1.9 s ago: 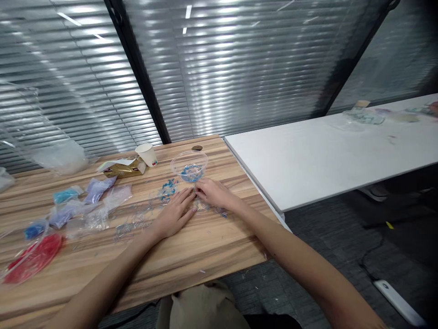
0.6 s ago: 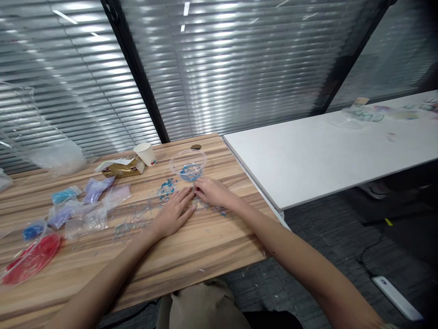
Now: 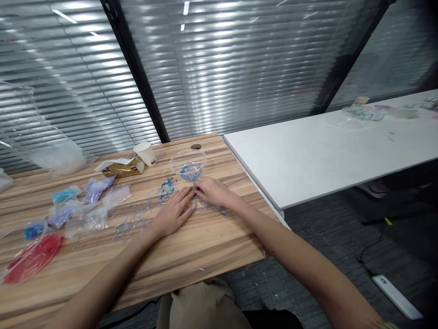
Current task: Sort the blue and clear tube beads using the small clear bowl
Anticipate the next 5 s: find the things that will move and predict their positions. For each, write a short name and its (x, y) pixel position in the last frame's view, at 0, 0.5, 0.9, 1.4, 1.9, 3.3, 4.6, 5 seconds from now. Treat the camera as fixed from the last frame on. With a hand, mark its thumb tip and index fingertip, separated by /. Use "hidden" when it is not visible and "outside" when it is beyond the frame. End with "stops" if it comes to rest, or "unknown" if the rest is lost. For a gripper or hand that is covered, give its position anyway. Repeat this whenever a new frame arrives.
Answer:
left hand: (195, 207)/(197, 192) (195, 208)/(198, 192) (195, 207)/(196, 193) (193, 206)/(195, 195) (187, 201)/(192, 198) (180, 202)/(194, 200) (181, 208)/(197, 208) (180, 206)/(192, 209)
right hand: (196, 189)/(197, 192) (196, 189)/(197, 192) (196, 189)/(197, 192) (196, 190)/(198, 193) (197, 192)/(197, 195) (195, 194)/(196, 197) (192, 198)/(191, 202) (191, 200)/(191, 205)

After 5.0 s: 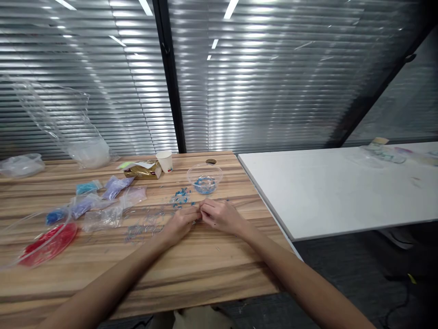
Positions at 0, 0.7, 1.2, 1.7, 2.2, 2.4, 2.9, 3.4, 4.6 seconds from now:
left hand: (194, 216)/(205, 221) (195, 211)/(203, 211) (199, 214)/(205, 216) (197, 212)/(201, 215) (194, 211)/(200, 214) (194, 211)/(200, 213) (193, 210)/(202, 209) (196, 213)/(207, 213) (198, 211)/(199, 217)

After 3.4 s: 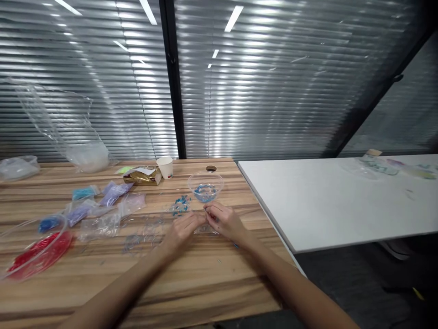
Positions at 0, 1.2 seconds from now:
left hand: (198, 223)/(210, 223) (200, 221)/(201, 227)
right hand: (209, 214)/(207, 219) (204, 222)/(203, 226)

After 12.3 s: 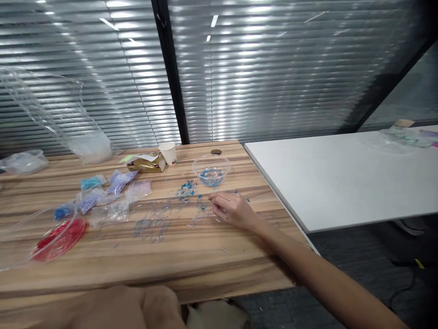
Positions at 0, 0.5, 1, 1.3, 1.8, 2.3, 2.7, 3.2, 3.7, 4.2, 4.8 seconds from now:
right hand: (216, 204)/(213, 209) (216, 203)/(212, 208) (214, 201)/(212, 206) (216, 198)/(215, 202) (213, 202)/(210, 204) (215, 198)/(207, 199) (205, 205)/(200, 206) (203, 210)/(199, 214) (211, 200)/(202, 200) (212, 202)/(206, 204) (205, 219)/(200, 224)

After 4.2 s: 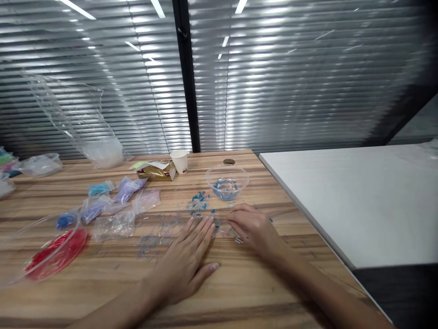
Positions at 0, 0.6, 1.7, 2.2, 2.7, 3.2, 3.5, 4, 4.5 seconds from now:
small bunch of blue and clear tube beads: (219, 228) (216, 230) (216, 238) (210, 250) (204, 264) (196, 281) (195, 282) hidden hidden
left hand: (216, 265)/(219, 229) (205, 262)/(212, 239) (203, 258)/(208, 242) (201, 283)/(204, 265) (182, 290)/(198, 272) (179, 253)/(194, 239) (189, 287)/(204, 264) (192, 294)/(209, 275) (186, 281)/(206, 267)
right hand: (231, 218)/(223, 220) (222, 240)/(216, 245) (222, 262)/(208, 243) outside/(211, 293) outside/(193, 288) outside/(214, 284) outside/(195, 279) outside/(198, 292) outside/(195, 290)

